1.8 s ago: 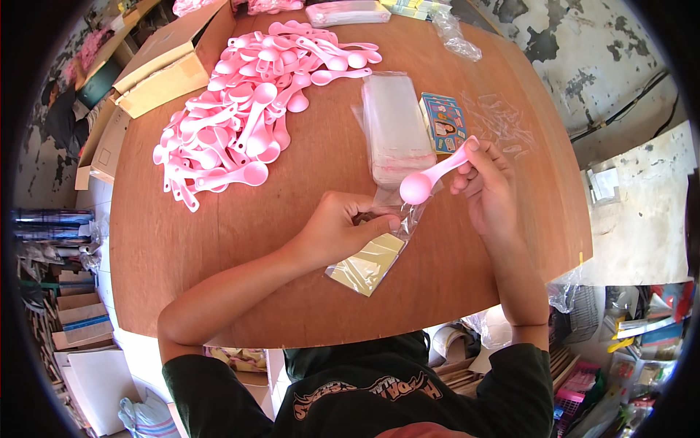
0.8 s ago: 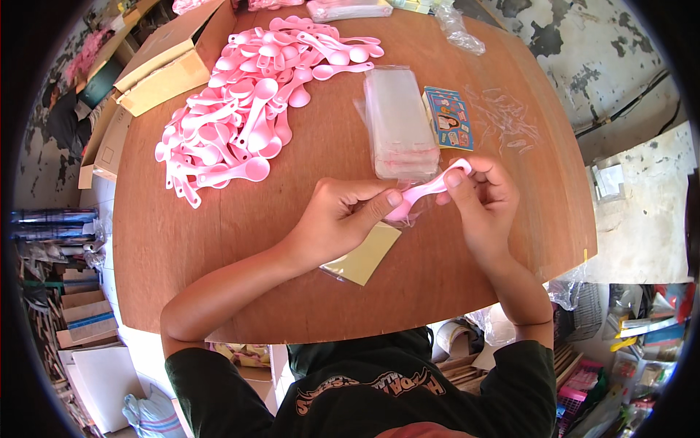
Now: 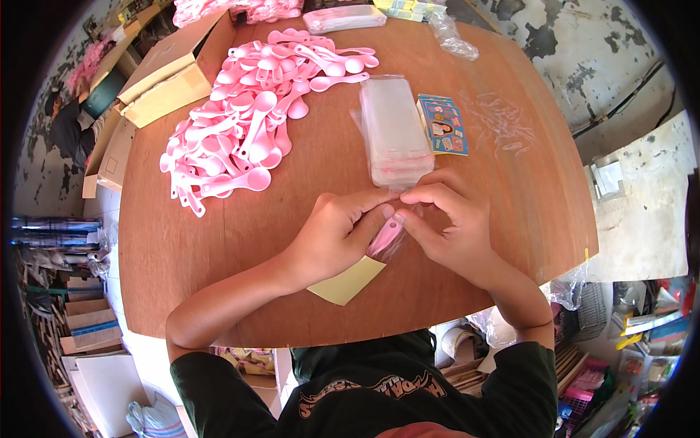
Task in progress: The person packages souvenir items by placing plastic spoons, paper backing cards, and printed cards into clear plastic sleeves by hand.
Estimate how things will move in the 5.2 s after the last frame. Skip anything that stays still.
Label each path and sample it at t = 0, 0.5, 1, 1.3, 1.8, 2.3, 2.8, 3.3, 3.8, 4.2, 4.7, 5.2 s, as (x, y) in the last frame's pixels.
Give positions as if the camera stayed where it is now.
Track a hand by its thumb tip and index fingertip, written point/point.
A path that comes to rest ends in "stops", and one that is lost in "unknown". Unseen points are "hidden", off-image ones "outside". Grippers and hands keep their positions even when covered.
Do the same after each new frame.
pink plastic spoon: (382, 240) (390, 257) (384, 247) (387, 249) (390, 258) (384, 224) (383, 222) (389, 212) (383, 203) (386, 205) (385, 202) (389, 195)
clear sleeve with yellow card: (354, 272) (352, 288) (356, 278) (348, 289) (360, 281) (367, 253) (367, 254) (385, 223) (372, 227) (376, 232) (374, 228) (379, 227)
left hand: (391, 208)/(404, 195) (381, 245)/(400, 232) (380, 227)/(402, 203) (381, 238)/(396, 225) (380, 240)/(406, 213) (375, 203)/(389, 177) (372, 200)/(387, 173) (365, 209)/(341, 127) (380, 213)/(386, 196) (387, 216)/(391, 200) (364, 184)/(379, 183) (352, 194)/(371, 193)
right hand: (402, 211)/(409, 200) (413, 218)/(414, 216) (405, 211)/(410, 204) (404, 217)/(407, 210) (418, 215)/(421, 215) (569, 120)/(570, 122) (564, 121)/(557, 111) (387, 182)/(385, 174) (374, 155)/(373, 149) (399, 182)/(390, 182) (396, 190)/(391, 185) (409, 192)/(397, 191)

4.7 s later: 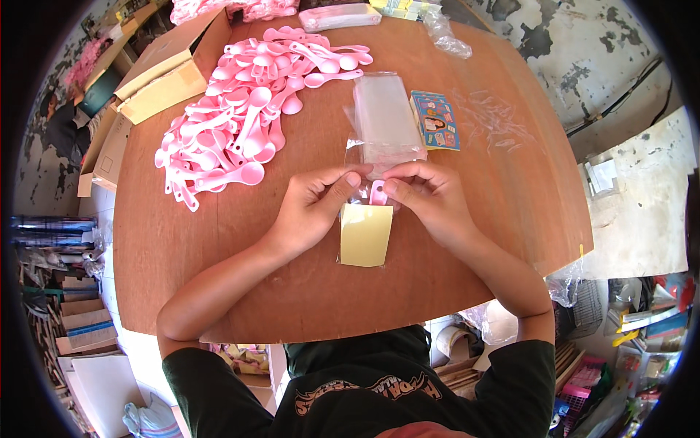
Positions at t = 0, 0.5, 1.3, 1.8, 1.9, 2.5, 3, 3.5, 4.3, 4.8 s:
pink plastic spoon: (377, 196) (381, 189) (345, 189) (239, 377) hidden hidden hidden hidden hidden hidden
clear sleeve with yellow card: (366, 222) (371, 221) (331, 230) (229, 393) hidden hidden hidden hidden hidden hidden
left hand: (357, 178)/(372, 177) (344, 188)/(364, 187) (317, 219)/(320, 185) (231, 380)/(238, 372) (227, 369)/(231, 362) (263, 421)/(277, 408) (340, 161)/(349, 155) (352, 136)/(356, 120) (347, 150)/(350, 132) (339, 160)/(341, 145)
right hand: (389, 184)/(383, 179) (402, 186)/(389, 185) (378, 220)/(390, 166) (386, 206)/(386, 180) (385, 207)/(384, 184) (421, 159)/(420, 145) (410, 119)/(408, 114) (396, 153)/(397, 145) (465, 30)/(468, 28) (442, 19)/(439, 18)

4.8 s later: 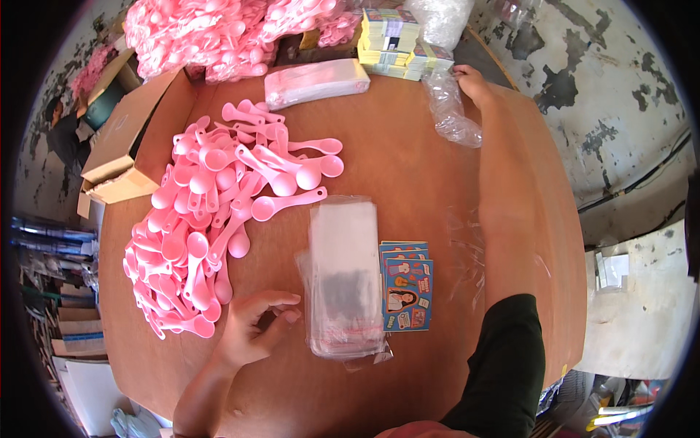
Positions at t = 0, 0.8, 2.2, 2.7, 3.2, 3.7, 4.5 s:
large bag of clear plastic scraps: (442, 20) (439, 27) (439, 24) (463, 9) outside (268, 95) (259, 392)
left hand: (292, 317)/(295, 302) (291, 317)/(295, 312) (291, 320)/(295, 314) (292, 314)/(299, 309) (297, 307)/(303, 298) (38, 172)/(139, 87) (231, 268)/(219, 221)
right hand: (455, 73)/(453, 70) (463, 67)/(473, 61) (470, 60)/(471, 59) (514, 39)/(513, 37) (582, 60)/(580, 52) (484, 111)/(480, 96) (483, 137)/(483, 111)

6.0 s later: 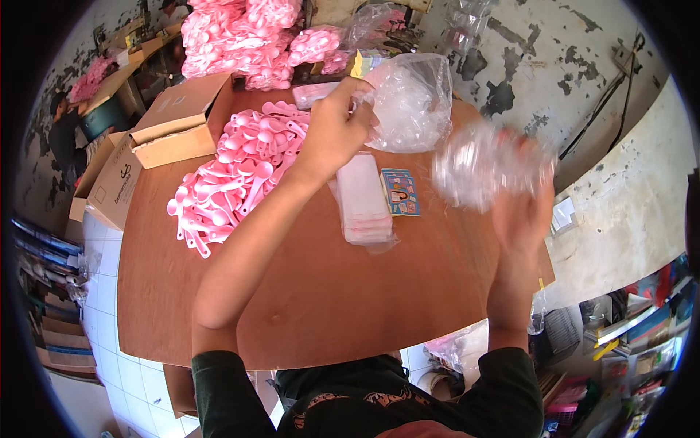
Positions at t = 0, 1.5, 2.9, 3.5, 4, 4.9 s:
large bag of clear plastic scraps: (407, 104) (400, 84) (364, 49) (409, 62) (460, 59) (430, 67)
left hand: (366, 107)/(371, 92) (380, 81)/(379, 67) (355, 59)/(349, 48) (394, 46)/(367, 61) (352, 186)/(357, 156) (322, 236)/(326, 214)
right hand: (555, 169)/(522, 141) (359, 85)/(364, 79) (454, 36)/(452, 32) (408, 123)/(418, 116) (457, 95)/(449, 99) (419, 90)/(433, 108)

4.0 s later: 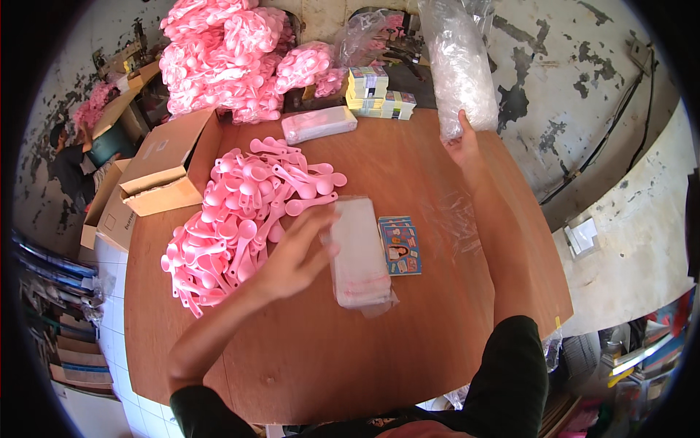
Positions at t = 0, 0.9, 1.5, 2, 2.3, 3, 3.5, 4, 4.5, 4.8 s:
large bag of clear plastic scraps: (462, 68) (429, 80) (414, 107) stops
clear plastic sleeve: hidden hidden (349, 250) (345, 257) (342, 262) (320, 339) (323, 345) (312, 348) (313, 346) (307, 363)
yellow-backed printed card: hidden hidden (369, 258) (369, 258) (369, 258) (361, 283) (341, 300) (328, 324) (309, 349) (300, 370)
left hand: (336, 249)/(339, 214) (312, 297)/(314, 274) (257, 325)/(248, 286) (281, 327)/(279, 288) (314, 326)/(311, 319) (324, 320)/(331, 304) (327, 325)/(332, 290) (328, 333)/(334, 294) (329, 326)/(337, 307) (334, 332)/(346, 316)
right hand: (462, 110)/(453, 115) (419, 107)/(437, 124) (384, 244)/(381, 238) (358, 280)/(360, 281) (377, 286)/(375, 274) (398, 265)/(393, 255) (373, 277)/(368, 273) (351, 306)/(350, 302) (337, 328)/(330, 321) (341, 351)/(329, 342)

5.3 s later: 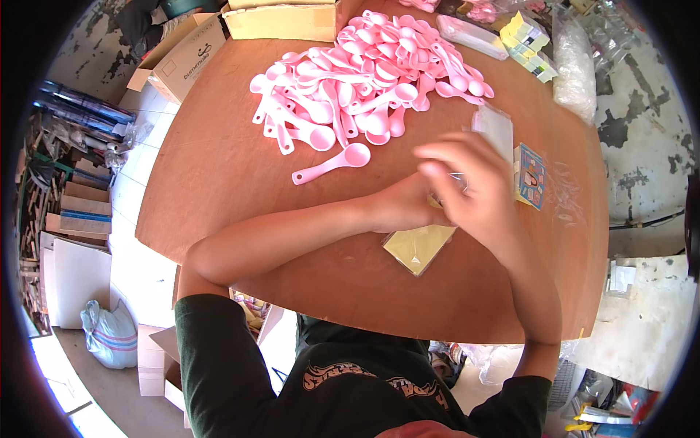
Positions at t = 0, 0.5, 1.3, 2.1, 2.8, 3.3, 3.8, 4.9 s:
clear plastic sleeve: (422, 239) (416, 242) (400, 272) (415, 249) (415, 259) (409, 269) (442, 239) (436, 229)
yellow-backed printed card: (419, 244) (413, 246) (383, 291) (408, 265) (408, 271) (400, 275) (437, 260) (431, 253)
pink plastic spoon: (331, 164) (332, 117) (428, 245) (444, 220) (446, 239) (448, 254) (460, 213) (457, 206)
left hand: (459, 216)/(465, 196) (450, 225)/(455, 208) (454, 195)/(461, 210) (454, 190)/(455, 167) (453, 217)/(459, 222) (450, 241)/(467, 237) (451, 193)/(466, 180) (447, 185)/(453, 154)
right hand: (432, 163)/(429, 149) (361, 154)/(346, 137) (467, 192)/(467, 191) (463, 204)/(470, 188) (470, 214)/(473, 207) (475, 231)/(478, 229) (587, 197)/(589, 195) (589, 185)/(582, 190)

